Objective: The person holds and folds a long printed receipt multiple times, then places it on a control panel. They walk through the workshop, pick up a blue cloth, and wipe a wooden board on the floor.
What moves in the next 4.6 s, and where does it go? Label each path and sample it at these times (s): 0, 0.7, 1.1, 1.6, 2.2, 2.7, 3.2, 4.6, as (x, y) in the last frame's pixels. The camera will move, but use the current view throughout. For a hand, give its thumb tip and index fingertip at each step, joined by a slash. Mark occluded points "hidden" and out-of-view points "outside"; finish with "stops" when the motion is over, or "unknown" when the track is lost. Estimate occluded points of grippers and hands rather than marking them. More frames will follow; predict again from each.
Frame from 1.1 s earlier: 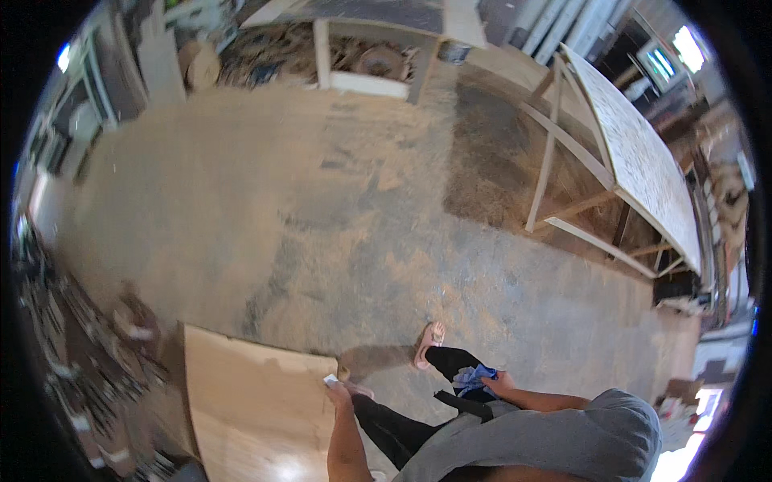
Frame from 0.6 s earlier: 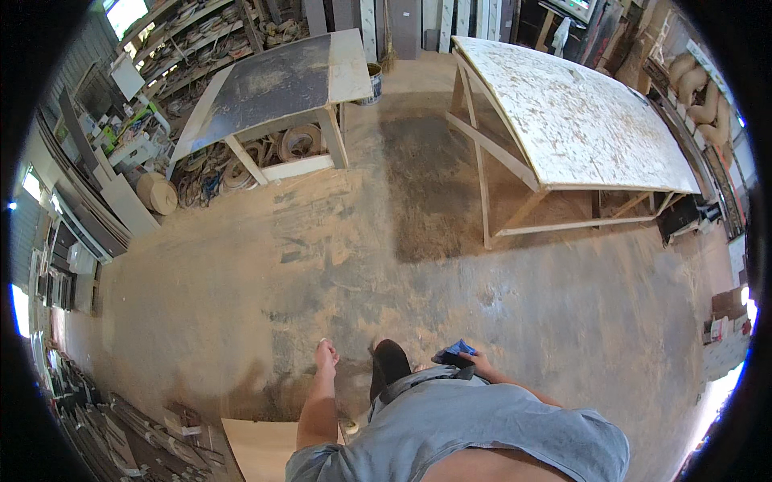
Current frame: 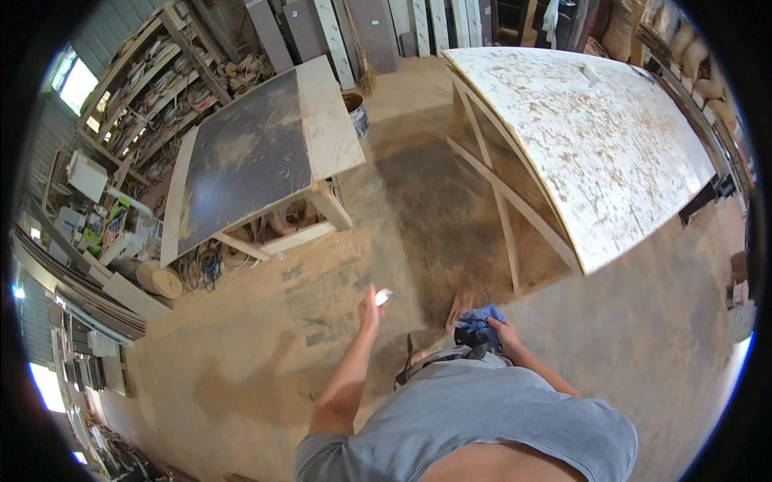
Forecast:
small folded white paper: (382, 296) (353, 162) (354, 106) (348, 84) hidden hidden hidden hidden
pair of blue work gloves: (480, 321) (442, 143) (427, 98) (414, 64) (403, 64) (398, 59) (404, 57) (407, 16)
left hand: (372, 288)/(383, 295) (351, 164)/(348, 161) (350, 104)/(349, 105) (350, 81)/(343, 87) (346, 86)/(338, 92) (348, 105)/(343, 108) (345, 99)/(340, 101) (395, 16)/(400, 16)
right hand: (488, 319)/(484, 322) (448, 138)/(447, 143) (430, 93)/(430, 97) (418, 61)/(418, 64) (407, 61)/(407, 64) (402, 56)/(402, 59) (407, 55)/(407, 58) (419, 17)/(417, 17)

